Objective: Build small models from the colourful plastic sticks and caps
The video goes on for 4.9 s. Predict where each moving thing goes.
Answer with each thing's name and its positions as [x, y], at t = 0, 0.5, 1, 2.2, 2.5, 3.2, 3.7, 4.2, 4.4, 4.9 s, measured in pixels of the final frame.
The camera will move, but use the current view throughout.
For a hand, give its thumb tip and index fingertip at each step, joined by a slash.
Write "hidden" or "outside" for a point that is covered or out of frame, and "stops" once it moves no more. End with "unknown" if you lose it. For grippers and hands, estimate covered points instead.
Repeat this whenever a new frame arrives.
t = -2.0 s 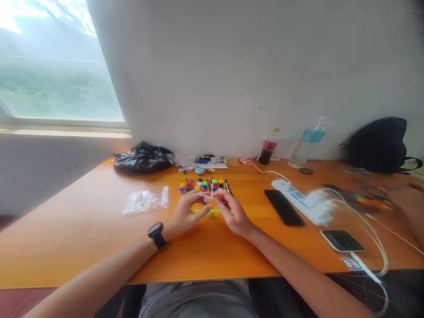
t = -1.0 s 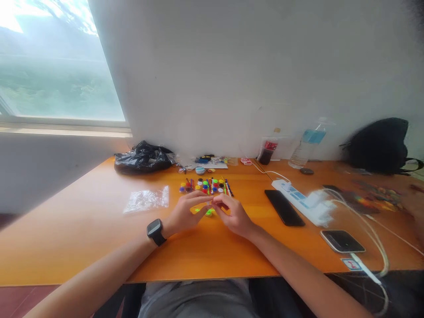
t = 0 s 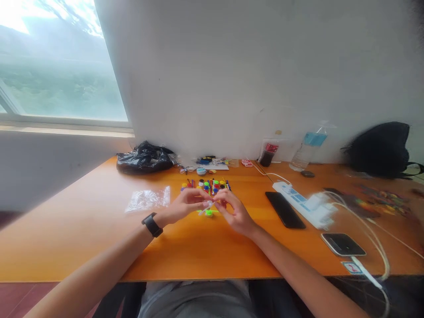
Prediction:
white stick-and-cap model: [209, 204] [212, 205] [202, 195] [203, 201] [205, 203] stops
left hand: [211, 205]/[212, 203] [210, 207]/[208, 204] [206, 199]/[201, 199] [207, 202]/[205, 199] [211, 206]/[210, 207] [195, 193]/[196, 183] [195, 192]/[193, 192] [194, 191]/[193, 191] [191, 191]/[194, 189] [195, 191]/[196, 193]
right hand: [217, 204]/[213, 202] [227, 205]/[218, 205] [234, 192]/[239, 220] [215, 213]/[211, 214] [213, 213]/[208, 210] [215, 210]/[211, 205] [215, 209]/[212, 207] [215, 209]/[212, 208] stops

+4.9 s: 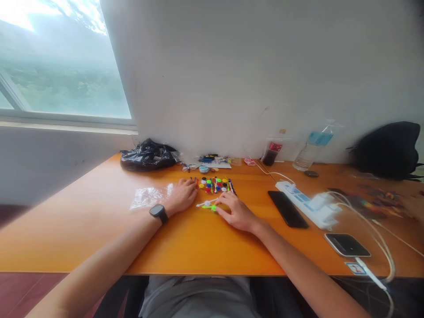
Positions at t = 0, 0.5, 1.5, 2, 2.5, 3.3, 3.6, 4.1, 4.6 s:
right hand: [217, 208]/[216, 209] [218, 208]/[216, 209] [218, 208]/[216, 209] [217, 209]/[217, 209] [217, 209]/[216, 209] [217, 209]/[216, 208] [217, 209]/[215, 208] [217, 209]/[214, 208] [218, 202]/[215, 197]

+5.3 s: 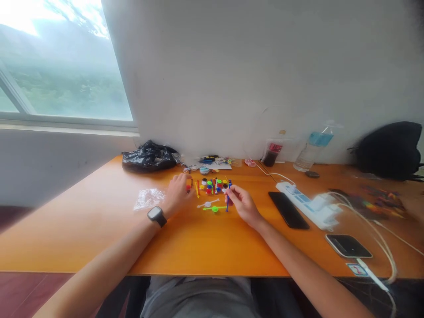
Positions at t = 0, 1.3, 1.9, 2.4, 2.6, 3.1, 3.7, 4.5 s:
blue plastic stick: [228, 198] [225, 200] [228, 188] [226, 189] [223, 191] stops
blue plastic cap: hidden hidden [187, 180] [214, 232] [214, 232] [214, 232] hidden hidden
left hand: [191, 185]/[192, 181] [188, 190]/[191, 186] [191, 179]/[192, 177] [204, 192]/[202, 196] [213, 213]/[211, 212] [214, 214]/[220, 214] [220, 261]/[211, 242] [217, 219]/[211, 224]

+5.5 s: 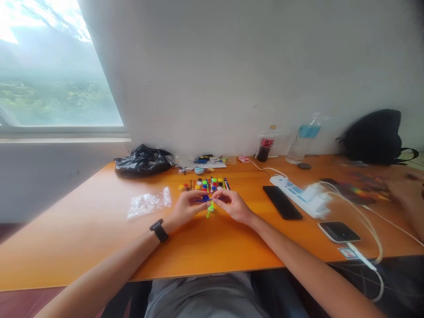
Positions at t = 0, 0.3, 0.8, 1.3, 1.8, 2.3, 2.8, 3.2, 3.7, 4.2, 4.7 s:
blue plastic stick: [212, 197] [211, 198] [211, 199] [210, 200] [208, 197] [206, 194] [207, 195] [207, 196] [205, 196] [201, 191] [197, 186]
blue plastic cap: [205, 198] [206, 198] [207, 200] [208, 200] [208, 198] [206, 194] [207, 195] [206, 196] [205, 196] [201, 191] [198, 185]
left hand: [211, 203]/[209, 197] [212, 203]/[212, 197] [212, 204]/[213, 200] [211, 202]/[212, 200] [207, 199]/[207, 198] [205, 193]/[206, 193] [206, 195]/[206, 194] [206, 196]/[206, 194] [204, 194]/[204, 196] [200, 191]/[201, 191] [196, 186]/[197, 182]
right hand: [213, 199]/[213, 201] [212, 201]/[212, 202] [212, 201]/[213, 203] [213, 199]/[213, 202] [219, 193]/[214, 184] [225, 188]/[228, 211] [217, 196]/[210, 191] [214, 202]/[208, 195] [219, 201]/[234, 214] [216, 206]/[207, 200] [212, 212]/[207, 212]

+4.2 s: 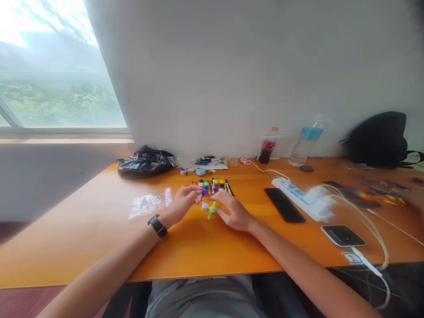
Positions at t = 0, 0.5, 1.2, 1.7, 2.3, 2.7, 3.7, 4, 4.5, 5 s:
green stick-and-cap model: [212, 209] [214, 213] [220, 214] [223, 209] [222, 206] [216, 207] [208, 212] stops
blue plastic stick: [203, 193] [198, 187] [198, 203] [199, 208] [202, 206] stops
blue plastic cap: [203, 193] [200, 186] [198, 204] [199, 209] [202, 206] stops
left hand: [202, 192]/[202, 193] [198, 188]/[199, 184] [203, 198]/[199, 196] [203, 202]/[203, 202] [203, 201]/[204, 201] [202, 205]/[208, 199] [205, 199]/[207, 201] [205, 199]/[206, 198] [206, 202]/[211, 201] [183, 188]/[188, 182]
right hand: [217, 208]/[208, 202] [213, 213]/[208, 214] [213, 215]/[209, 210] [223, 212]/[221, 213] [225, 209]/[220, 207] [221, 209]/[216, 208] [210, 214]/[205, 213] [212, 212]/[207, 208] [211, 215]/[207, 207] [212, 211]/[209, 205]

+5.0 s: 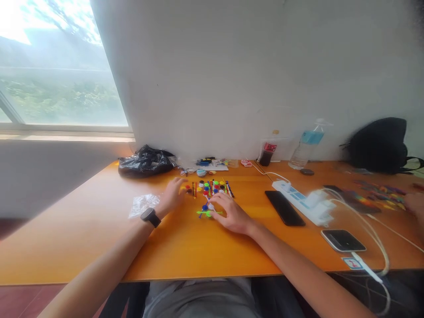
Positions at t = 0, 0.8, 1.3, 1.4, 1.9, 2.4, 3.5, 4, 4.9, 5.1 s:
black plastic cap: [189, 191] [189, 191] [189, 191] [189, 191] hidden hidden hidden hidden [206, 199] [206, 198]
black plastic stick: [193, 188] [193, 188] [193, 188] [193, 188] [193, 191] [193, 194] [196, 187] [210, 196] [212, 200] [212, 200]
orange plastic stick: [195, 189] [195, 189] [195, 189] [195, 189] [195, 189] [195, 189] [193, 194] [179, 192] stops
left hand: [183, 189]/[189, 182] [186, 194]/[192, 189] [183, 191]/[188, 187] [184, 192]/[190, 188] [190, 193]/[195, 195] [192, 193]/[195, 197] [192, 185]/[194, 186] [209, 199]/[213, 197] [211, 203]/[207, 199] [212, 205]/[209, 198]
right hand: [212, 212]/[209, 206] [212, 210]/[210, 208] [212, 210]/[210, 208] [212, 210]/[210, 208] [212, 211]/[209, 209] [210, 219]/[203, 207] [209, 217]/[202, 207] [211, 202]/[209, 206] [214, 202]/[212, 203] [215, 201]/[214, 204]

